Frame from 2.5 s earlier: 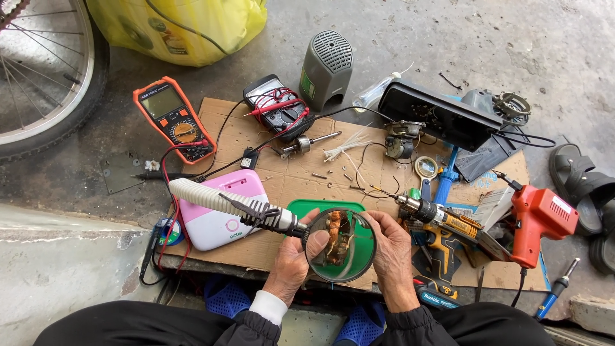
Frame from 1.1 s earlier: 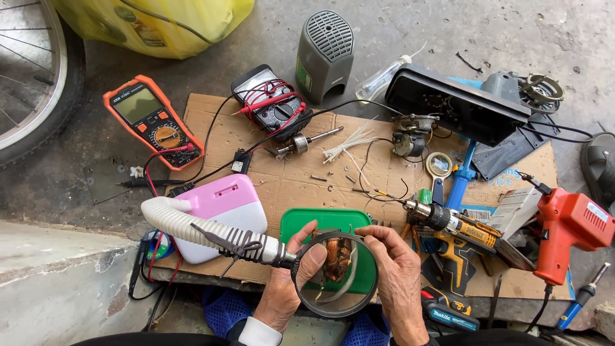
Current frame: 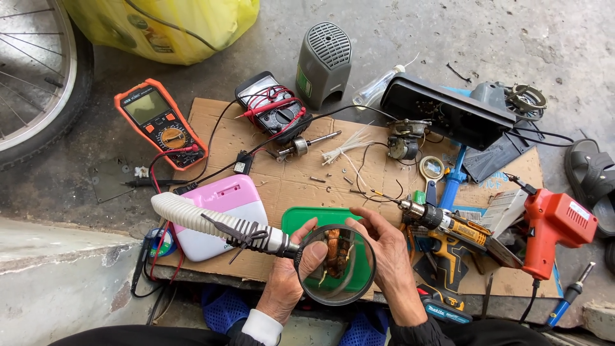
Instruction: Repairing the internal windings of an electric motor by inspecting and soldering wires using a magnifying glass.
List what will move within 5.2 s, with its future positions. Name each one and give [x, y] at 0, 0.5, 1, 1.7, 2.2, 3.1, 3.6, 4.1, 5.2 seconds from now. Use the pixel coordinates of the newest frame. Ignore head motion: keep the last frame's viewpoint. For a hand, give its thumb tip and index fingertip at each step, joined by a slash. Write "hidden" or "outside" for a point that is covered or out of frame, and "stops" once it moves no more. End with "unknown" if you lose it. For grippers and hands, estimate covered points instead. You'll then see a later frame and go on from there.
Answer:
right hand: [350, 221]/[347, 212] [352, 221]/[345, 225] [357, 224]/[349, 226] [358, 223]/[350, 227] [358, 223]/[350, 231] [345, 235]/[333, 226] [348, 245]/[345, 230] [350, 252]/[348, 230] [357, 240]/[350, 233]

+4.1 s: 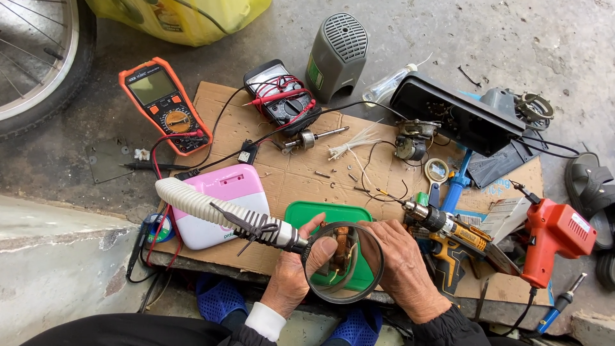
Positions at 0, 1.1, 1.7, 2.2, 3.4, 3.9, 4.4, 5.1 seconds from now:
right hand: [354, 250]/[353, 227] [362, 238]/[355, 231] [362, 240]/[354, 230] [360, 238]/[352, 232] [361, 241]/[356, 237] stops

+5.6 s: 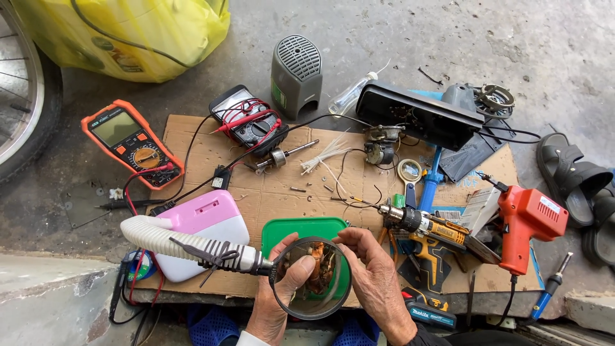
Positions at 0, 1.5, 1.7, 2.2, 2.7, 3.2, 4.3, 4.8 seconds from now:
right hand: [340, 246]/[337, 236] [340, 248]/[335, 233] [345, 250]/[336, 233] [339, 255]/[335, 241] [338, 254]/[333, 246] [333, 261]/[330, 246] [336, 254]/[334, 251] [335, 268]/[334, 246]

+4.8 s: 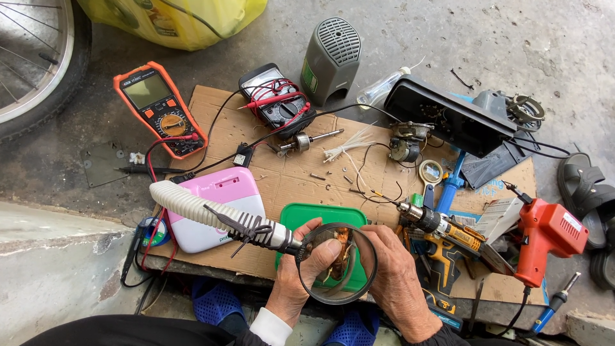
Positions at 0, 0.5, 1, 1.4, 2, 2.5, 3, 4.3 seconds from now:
left hand: [334, 246]/[323, 222] [334, 246]/[323, 222] [334, 246]/[323, 222] [334, 246]/[323, 222] [334, 245]/[323, 222] [334, 239]/[324, 221] [336, 241]/[322, 221] [335, 250]/[335, 240]
right hand: [353, 257]/[354, 235] [353, 253]/[350, 233] [355, 249]/[350, 235] [354, 249]/[351, 234] [356, 246]/[352, 236] [356, 244]/[350, 234] [357, 242]/[352, 235] [356, 239]/[352, 229]

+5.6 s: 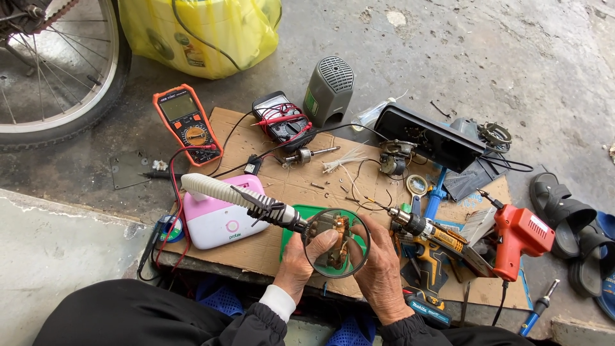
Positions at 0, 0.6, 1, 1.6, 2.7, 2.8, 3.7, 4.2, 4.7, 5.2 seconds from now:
left hand: [334, 233]/[337, 221] [335, 235]/[337, 225] [333, 233]/[333, 225] [330, 231]/[329, 226] [326, 232]/[322, 229] [326, 233]/[322, 230] [331, 235]/[322, 234] [339, 236]/[337, 229] [322, 243]/[331, 228] [332, 231]/[326, 216]
right hand: [351, 241]/[355, 227] [352, 236]/[351, 229] [352, 236]/[354, 229] [354, 237]/[354, 232] [356, 239]/[362, 224] [359, 236]/[366, 215] [358, 242]/[374, 216] [464, 194]/[468, 178] [409, 198]/[427, 205] [411, 199]/[418, 206]

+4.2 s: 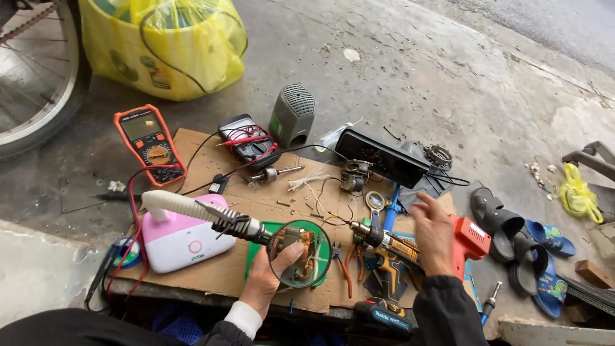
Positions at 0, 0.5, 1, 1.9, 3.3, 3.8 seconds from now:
small handheld magnifier with blue grip: [375, 209] [375, 205] [374, 205] [366, 254] [335, 292] [320, 277]
left hand: [303, 248]/[302, 243] [288, 258]/[296, 244] [297, 245]/[291, 232] [302, 245]/[304, 240] [298, 242]/[303, 244] [299, 242]/[306, 238]
right hand: [414, 206]/[416, 192] [369, 214]/[385, 220] [371, 215]/[378, 221] [367, 264]/[379, 251] [335, 295]/[327, 284] [322, 279]/[316, 265]

